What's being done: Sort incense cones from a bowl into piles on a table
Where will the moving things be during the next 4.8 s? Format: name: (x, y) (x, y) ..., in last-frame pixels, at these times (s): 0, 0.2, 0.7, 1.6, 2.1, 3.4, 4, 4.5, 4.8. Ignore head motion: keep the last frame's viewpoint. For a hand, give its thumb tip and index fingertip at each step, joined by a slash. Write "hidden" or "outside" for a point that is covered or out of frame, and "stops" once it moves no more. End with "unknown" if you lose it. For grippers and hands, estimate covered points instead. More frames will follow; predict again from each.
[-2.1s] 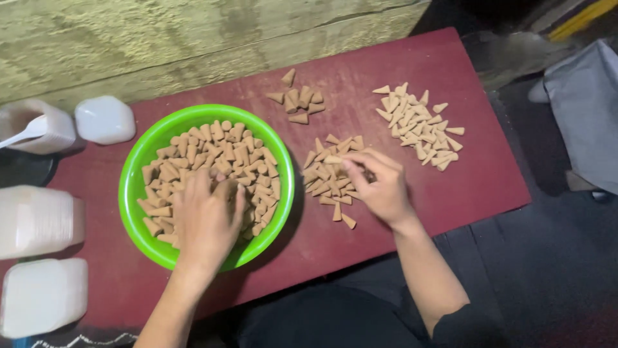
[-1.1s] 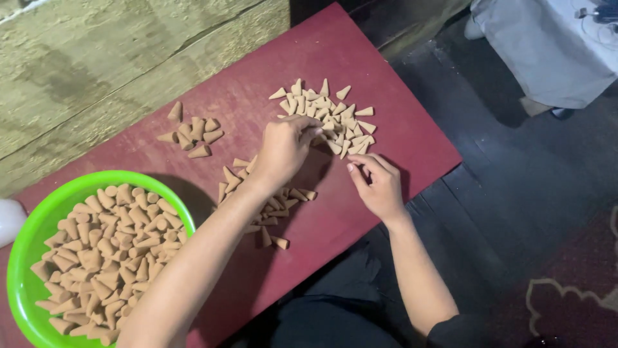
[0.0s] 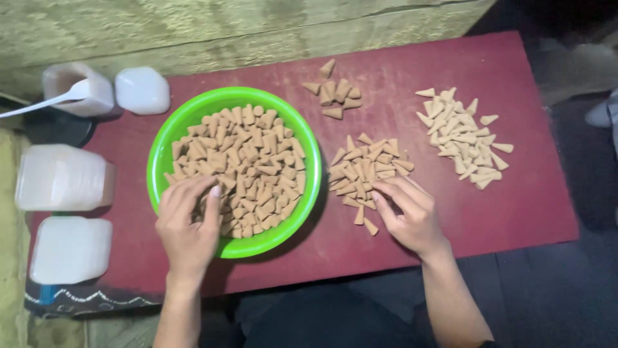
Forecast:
tan incense cone: hidden hidden (257, 141) (358, 167) hidden hidden hidden hidden hidden
tan incense cone: hidden hidden hidden hidden hidden hidden hidden (287, 195) (329, 198)
left hand: (217, 187)/(216, 181) (207, 184)/(204, 177) (198, 187)/(194, 172) (208, 183)/(199, 172) (187, 185)/(192, 178) (180, 191)/(179, 184) stops
right hand: (373, 191)/(367, 187) (312, 199)/(303, 185) (266, 149)/(257, 146) (362, 170)/(362, 168) (301, 191)/(298, 181) (278, 218)/(290, 209) (272, 213)/(285, 198) (298, 209)/(291, 191) (340, 204)/(340, 185)

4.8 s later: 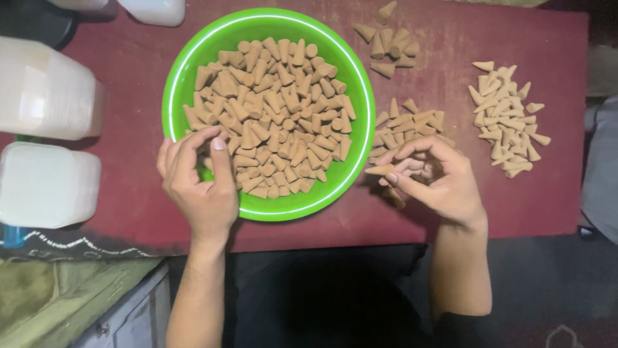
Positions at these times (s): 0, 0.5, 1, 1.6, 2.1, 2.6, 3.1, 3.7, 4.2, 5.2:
tan incense cone: (380, 170) (430, 146) hidden hidden hidden hidden hidden hidden hidden hidden
tan incense cone: hidden hidden hidden hidden (226, 158) (289, 161) (428, 137) hidden hidden hidden
tan incense cone: hidden hidden hidden hidden hidden hidden hidden hidden (251, 134) (279, 152)
left hand: (218, 139)/(219, 133) (224, 136)/(224, 131) (170, 155)/(158, 136) (162, 206)/(167, 146) (162, 201)/(173, 144) (175, 178)/(176, 145) (207, 162)/(210, 155) (243, 152)/(236, 143) (247, 145)/(244, 127) (274, 163)/(274, 151)
right hand: (392, 178)/(396, 158) (432, 151)/(426, 146) (388, 165)/(384, 161) (247, 176)/(239, 171) (235, 170)/(246, 171) (293, 159)/(289, 148) (426, 137)/(433, 134) (439, 157)/(442, 151) (429, 163)/(432, 163) (442, 162)/(440, 159)

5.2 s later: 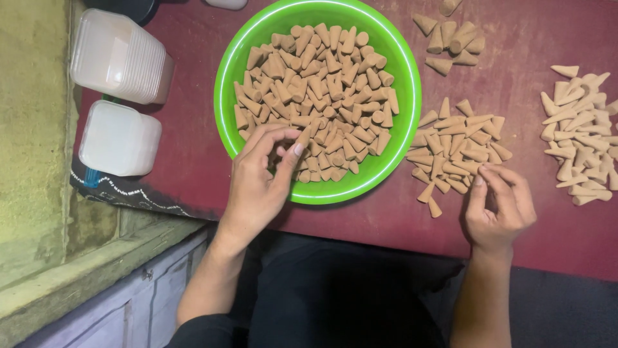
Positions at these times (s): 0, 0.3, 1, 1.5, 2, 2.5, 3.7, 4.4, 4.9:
tan incense cone: (306, 135) (373, 203) (465, 162) hidden hidden hidden hidden hidden hidden
tan incense cone: hidden hidden hidden hidden hidden (388, 208) (389, 164) (397, 174) hidden
left hand: (300, 145)/(303, 134) (370, 212)/(380, 196) (279, 127)/(282, 105) (279, 125)/(276, 113) (300, 128)/(288, 120) (386, 216)/(391, 202) (372, 170)/(381, 150) (340, 165)/(345, 149) (227, 82)/(227, 68)
right hand: (485, 172)/(483, 168) (451, 209)/(458, 197) (472, 166)/(479, 168) (474, 173)/(476, 172) (458, 179)/(458, 178) (396, 213)/(403, 199) (427, 193)/(435, 181) (406, 179)/(412, 177) (344, 145)/(337, 144)

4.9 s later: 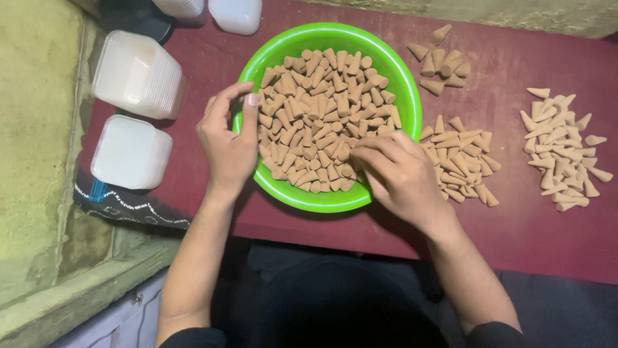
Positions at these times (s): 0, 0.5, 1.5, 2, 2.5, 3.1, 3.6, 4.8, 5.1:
tan incense cone: hidden hidden (294, 75) (313, 117) (398, 151) (479, 154) hidden hidden hidden
tan incense cone: hidden hidden hidden hidden hidden (320, 108) (459, 181) (428, 157) hidden
left hand: (251, 97)/(252, 85) (243, 93)/(242, 73) (245, 91)/(243, 70) (257, 95)/(254, 76) (288, 114)/(277, 103) (318, 115)/(321, 105) (441, 184)/(445, 154) (316, 146)/(308, 124) (293, 133)/(292, 123)
right hand: (358, 155)/(353, 154) (289, 121)/(280, 106) (305, 96)/(302, 90) (317, 124)/(300, 90) (411, 154)/(412, 150) (484, 162)/(486, 163) (459, 197)/(481, 173) (421, 161)/(424, 152) (370, 126)/(372, 120)

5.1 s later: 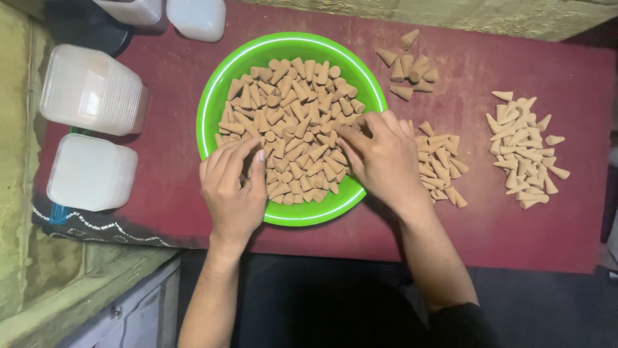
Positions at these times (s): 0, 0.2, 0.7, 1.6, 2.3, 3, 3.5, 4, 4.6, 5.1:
tan incense cone: hidden hidden (336, 96) (329, 169) hidden hidden hidden hidden hidden hidden
tan incense cone: hidden hidden hidden hidden hidden (399, 148) (410, 163) hidden hidden hidden
tan incense cone: hidden hidden hidden hidden hidden hidden hidden hidden (311, 159) (430, 146)
left hand: (261, 151)/(259, 141) (260, 153)/(259, 143) (261, 155)/(257, 144) (315, 183)/(309, 168) (257, 146)/(245, 136) (254, 149)/(250, 141) (255, 148)/(251, 141) (242, 151)/(242, 144) (240, 151)/(243, 147) (246, 150)/(250, 146)
right hand: (339, 139)/(341, 133) (342, 130)/(346, 127) (341, 108)/(341, 104) (341, 165)/(341, 147) (341, 135)/(339, 123) (409, 145)/(411, 128) (400, 168)/(412, 148) (317, 167)/(309, 156) (323, 160)/(317, 154) (437, 154)/(446, 148)

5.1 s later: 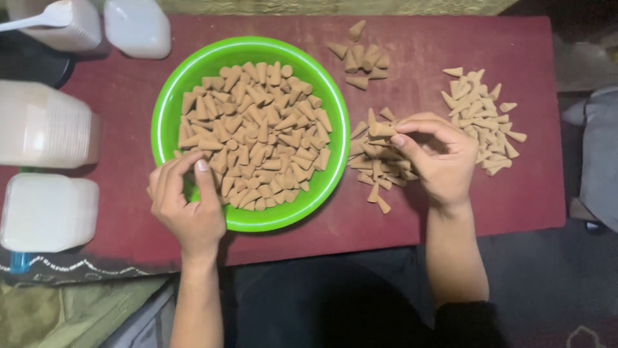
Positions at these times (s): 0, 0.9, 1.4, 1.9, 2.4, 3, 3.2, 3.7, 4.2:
tan incense cone: (382, 130) (423, 142) hidden hidden hidden hidden hidden hidden hidden
tan incense cone: hidden hidden hidden hidden hidden hidden hidden (214, 200) (294, 134)
left hand: (199, 161)/(203, 157) (203, 160)/(204, 155) (202, 160)/(206, 153) (201, 161)/(199, 151) (153, 179)/(144, 165) (154, 181)/(133, 172) (157, 182)/(128, 174) (166, 177)/(133, 165) (202, 169)/(184, 146)
right hand: (390, 136)/(397, 129) (430, 147)/(421, 141) (422, 165)/(418, 163) (306, 187)/(300, 164) (251, 216)/(222, 177) (214, 208)/(202, 193) (216, 208)/(199, 192) (220, 207)/(205, 199) (305, 141)/(305, 119)

